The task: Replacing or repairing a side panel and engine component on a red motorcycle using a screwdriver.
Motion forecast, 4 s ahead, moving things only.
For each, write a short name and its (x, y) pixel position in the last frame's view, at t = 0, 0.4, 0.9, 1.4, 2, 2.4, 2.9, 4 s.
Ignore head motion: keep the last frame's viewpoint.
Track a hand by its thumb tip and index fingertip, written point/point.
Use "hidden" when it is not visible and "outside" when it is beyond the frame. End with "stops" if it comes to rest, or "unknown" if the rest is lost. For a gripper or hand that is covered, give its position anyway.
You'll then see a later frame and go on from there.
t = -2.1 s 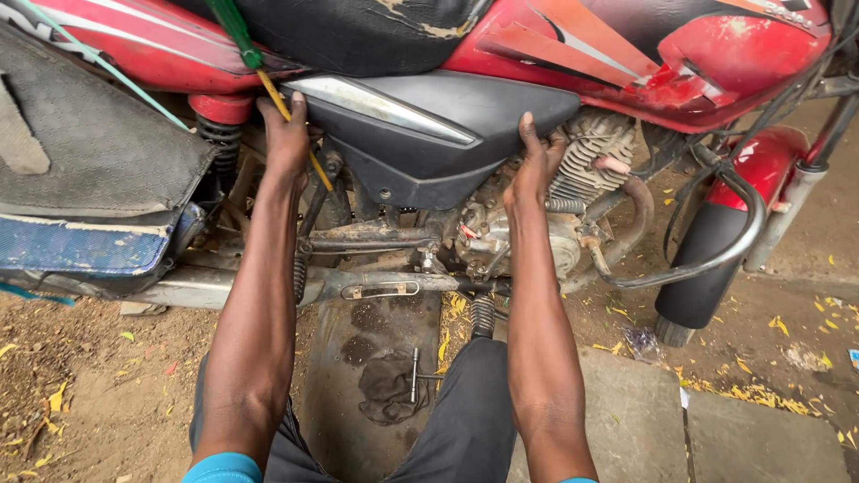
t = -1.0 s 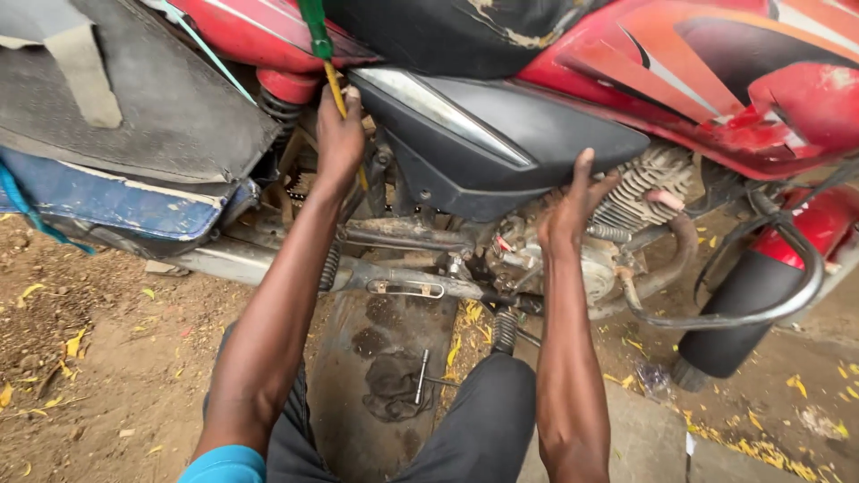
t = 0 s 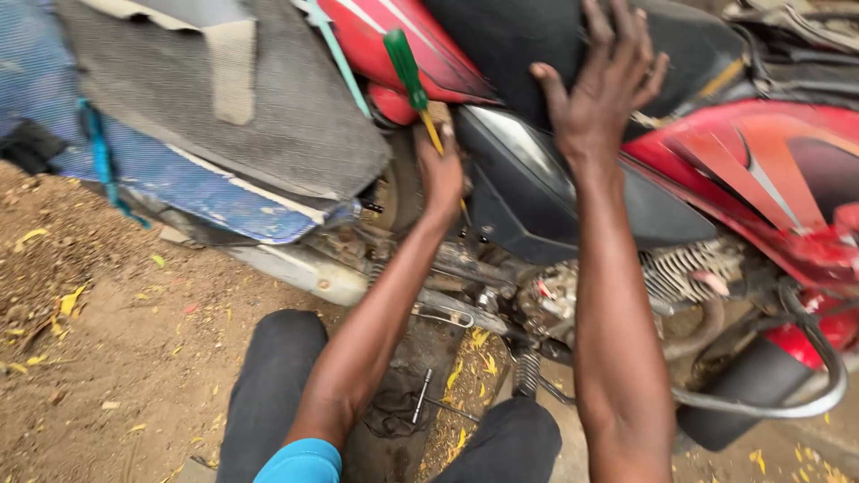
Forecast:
green-handled screwdriver with yellow shaft: (429, 126) (444, 155) (474, 162) (477, 164) (471, 167) (466, 168) (475, 166) hidden
black and silver motorcycle side panel: (544, 195) (543, 195) (546, 189) (562, 190) (565, 186) (561, 188) (561, 186) (540, 182)
left hand: (448, 125)/(438, 118) (458, 151)/(462, 143) (476, 170)/(469, 148) (478, 172)/(479, 153) (475, 170)/(474, 156) (471, 171)/(474, 155) (478, 173)/(463, 144) (482, 121)/(467, 135)
right hand: (526, 66)/(594, 5) (541, 72)/(602, 8) (544, 170)/(597, 143) (565, 212)/(630, 152) (578, 208)/(632, 154) (581, 210)/(633, 161) (568, 215)/(598, 190) unknown

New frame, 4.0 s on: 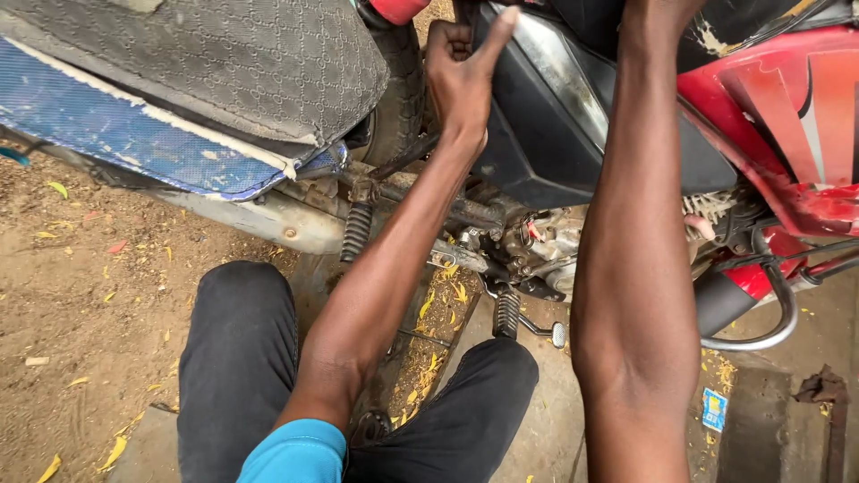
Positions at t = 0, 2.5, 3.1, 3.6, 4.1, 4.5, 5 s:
green-handled screwdriver with yellow shaft: hidden hidden (804, 429) outside (573, 443) (539, 415) (615, 324)
black and silver motorcycle side panel: (570, 118) (540, 289) (801, 414) (663, 478) (567, 445) (552, 460) (560, 482)
left hand: (506, 25)/(476, 43) (423, 216)/(432, 259) (648, 277)/(640, 273) (445, 243)/(431, 209) (411, 239)/(403, 225) (414, 231)/(400, 225) (422, 226)/(413, 221)

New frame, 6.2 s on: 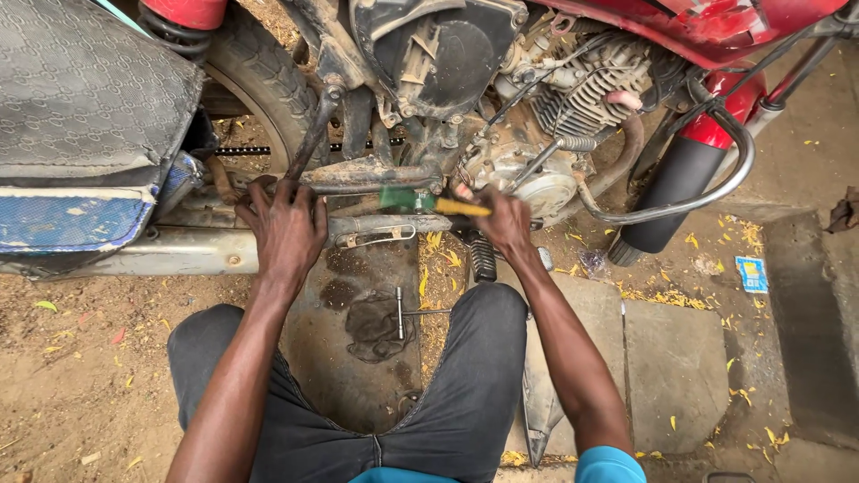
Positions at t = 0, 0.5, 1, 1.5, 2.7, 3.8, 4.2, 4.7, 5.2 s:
green-handled screwdriver with yellow shaft: (450, 205) (483, 199) (547, 341) (500, 318) (490, 309) (488, 316) (521, 312) (582, 305) (556, 260)
small red and white piece: (463, 190) (399, 256) (342, 313) stops
left hand: (320, 205)/(309, 202) (325, 208)/(312, 205) (318, 216)/(305, 209) (300, 236)/(311, 212) (297, 224)/(257, 192) (275, 236)/(258, 212) (270, 234)/(267, 224) (304, 229)/(263, 199) (313, 207)/(276, 197)
right hand: (476, 201)/(481, 196) (503, 210)/(500, 200) (539, 361)/(537, 360) (487, 357)/(490, 349) (445, 310)/(443, 300) (483, 321)/(493, 310) (467, 331)/(465, 316) (590, 308)/(596, 289) unknown

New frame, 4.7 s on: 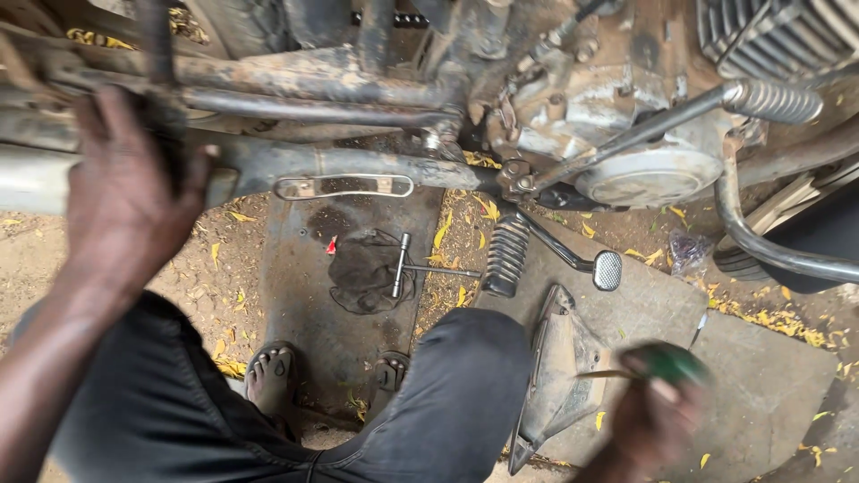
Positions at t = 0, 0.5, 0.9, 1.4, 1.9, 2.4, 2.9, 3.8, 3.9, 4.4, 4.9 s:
green-handled screwdriver with yellow shaft: (638, 368) (611, 337) (554, 272) (507, 212) (454, 232) (491, 224) (475, 226) (453, 234) (452, 234) (479, 241) (429, 277)
left hand: (201, 156)/(114, 95) (209, 123)/(144, 93) (203, 134)/(130, 86) (200, 128)/(135, 97) (197, 123)/(124, 87) (456, 296)/(486, 274) (490, 288)/(514, 291) (473, 336)/(495, 327) (476, 331)/(487, 325) (490, 343)/(528, 350) (260, 33)/outside

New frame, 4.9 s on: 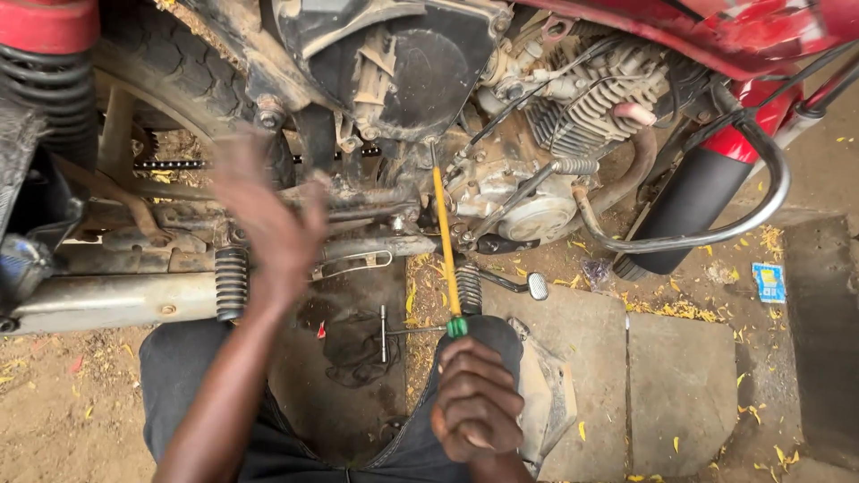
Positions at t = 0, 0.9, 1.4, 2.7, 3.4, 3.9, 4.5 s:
green-handled screwdriver with yellow shaft: (450, 268) (458, 232) (469, 230) (461, 249) (465, 250) (459, 244) (456, 234)
left hand: (330, 173)/(287, 143) (493, 322)/(527, 286) (530, 316)/(512, 301) (514, 338)/(485, 327) (537, 329)/(500, 319) (520, 326)/(489, 315) (529, 334)/(507, 311)
right hand: (477, 415)/(448, 412) (451, 433)/(494, 395) (565, 391)/(528, 392) (453, 431)/(486, 418) (531, 439)/(491, 414) (435, 427)/(460, 413) (451, 429)/(497, 415)

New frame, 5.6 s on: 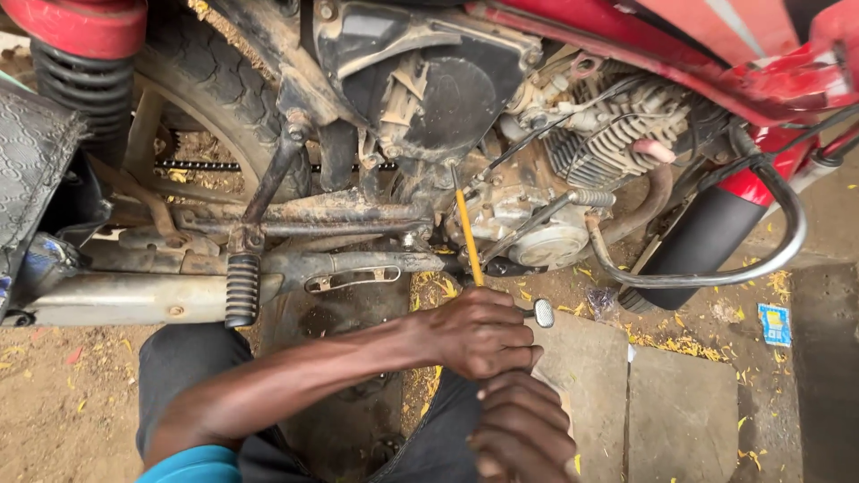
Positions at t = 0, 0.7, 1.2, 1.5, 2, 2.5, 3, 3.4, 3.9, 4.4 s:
green-handled screwdriver with yellow shaft: (478, 278) (483, 265) (478, 271) (479, 262) (473, 269) (473, 268) (475, 270) (476, 273) (480, 253) (475, 260)
left hand: (535, 350)/(522, 351) (516, 353)/(492, 343) (547, 349)/(506, 339) (521, 352)/(507, 341) (545, 348)/(506, 337) (545, 339)/(512, 337) (527, 358)/(523, 348) (548, 360)/(502, 349) (518, 360)/(504, 334) (542, 324)/(499, 337)
right hand: (440, 459)/(466, 442) (471, 458)/(517, 444) (479, 446)/(506, 440) (461, 452)/(509, 439) (505, 447)/(503, 437) (440, 439)/(469, 436) outside/(488, 451) (552, 446)/(524, 449) (464, 433)/(520, 439) (445, 466)/(485, 457)

